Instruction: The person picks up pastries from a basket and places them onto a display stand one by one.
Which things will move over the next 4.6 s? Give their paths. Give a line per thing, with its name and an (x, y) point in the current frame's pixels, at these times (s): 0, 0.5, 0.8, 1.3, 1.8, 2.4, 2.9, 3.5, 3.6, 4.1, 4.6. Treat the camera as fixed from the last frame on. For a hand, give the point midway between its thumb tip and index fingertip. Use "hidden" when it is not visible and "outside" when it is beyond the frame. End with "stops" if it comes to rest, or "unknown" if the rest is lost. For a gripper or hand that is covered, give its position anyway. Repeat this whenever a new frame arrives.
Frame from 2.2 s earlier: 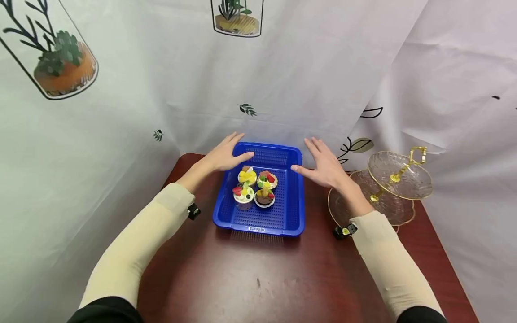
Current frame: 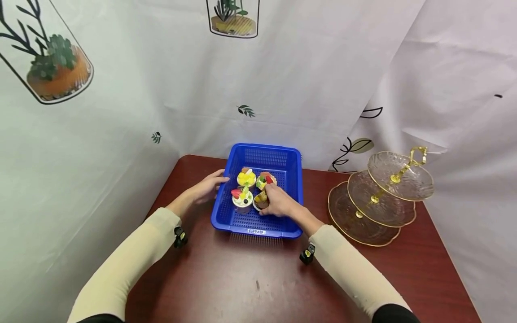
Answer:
chocolate cupcake with yellow fruit: (262, 201) (264, 198) (273, 190) (305, 177) (363, 173) (414, 183) (426, 181) stops
right hand: (257, 204) (260, 201) (268, 193) (301, 177) (362, 174) (418, 183) (431, 180) (427, 179) (427, 178) (433, 164) (389, 147)

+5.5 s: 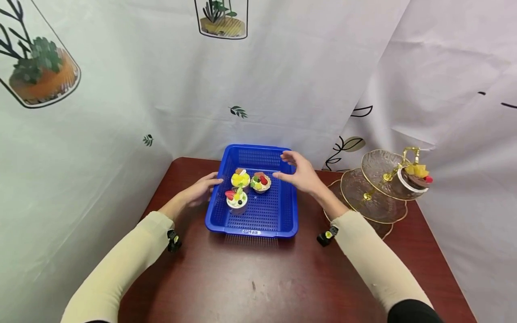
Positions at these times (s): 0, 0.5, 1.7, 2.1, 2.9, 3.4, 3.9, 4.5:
cream tart with strawberry and green fruit: (260, 182) (260, 182) (258, 182) (258, 183) (261, 178) (280, 162) (311, 154) (356, 160)
right hand: (275, 163) (259, 168) (256, 184) (255, 185) (257, 178) (276, 161) (310, 153) (357, 158)

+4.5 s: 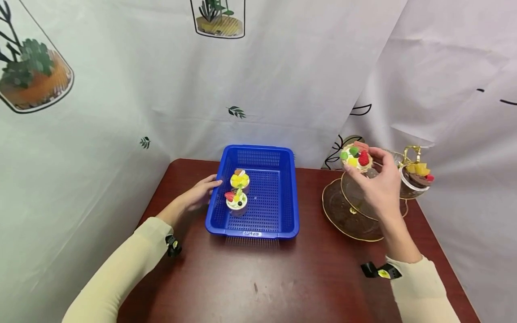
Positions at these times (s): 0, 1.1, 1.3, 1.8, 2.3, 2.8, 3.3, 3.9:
cream tart with strawberry and green fruit: (356, 159) (387, 166) (384, 166) (384, 169) stops
right hand: (357, 157) (391, 164) (389, 164) (387, 166) (388, 167) (388, 164) (348, 155) (274, 178)

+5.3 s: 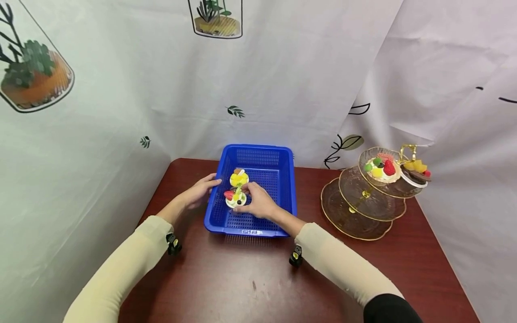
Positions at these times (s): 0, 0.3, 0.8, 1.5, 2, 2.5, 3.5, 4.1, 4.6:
white cupcake with strawberry and blueberry: (235, 199) (236, 199) (234, 206) (233, 209) (236, 207) (262, 190) (333, 193) (361, 205) (381, 212)
right hand: (233, 201) (233, 201) (231, 210) (231, 213) (233, 209) (260, 192) (335, 196) (364, 209) (385, 217)

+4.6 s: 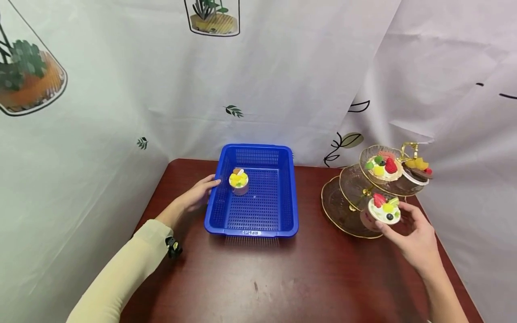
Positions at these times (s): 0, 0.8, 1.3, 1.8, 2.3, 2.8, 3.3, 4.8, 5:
white cupcake with strawberry and blueberry: (383, 211) (392, 209) (392, 200) stops
right hand: (387, 216) (398, 212) (399, 202) (395, 197) (398, 199) (404, 206) (362, 208) (244, 169) (239, 171)

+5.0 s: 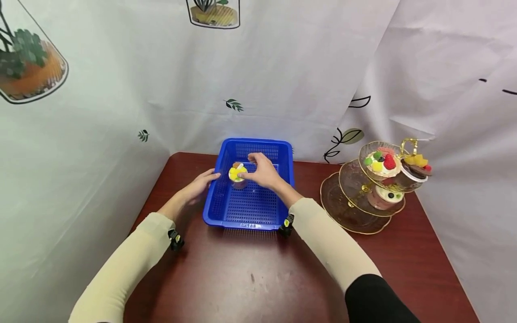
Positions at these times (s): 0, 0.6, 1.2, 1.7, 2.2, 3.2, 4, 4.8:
yellow mango cupcake: (238, 175) (238, 174) (238, 174) (238, 175) (238, 174) (250, 163) (290, 179) (342, 191)
right hand: (238, 166) (235, 172) (235, 176) (234, 176) (235, 177) (249, 164) (289, 182) (343, 195)

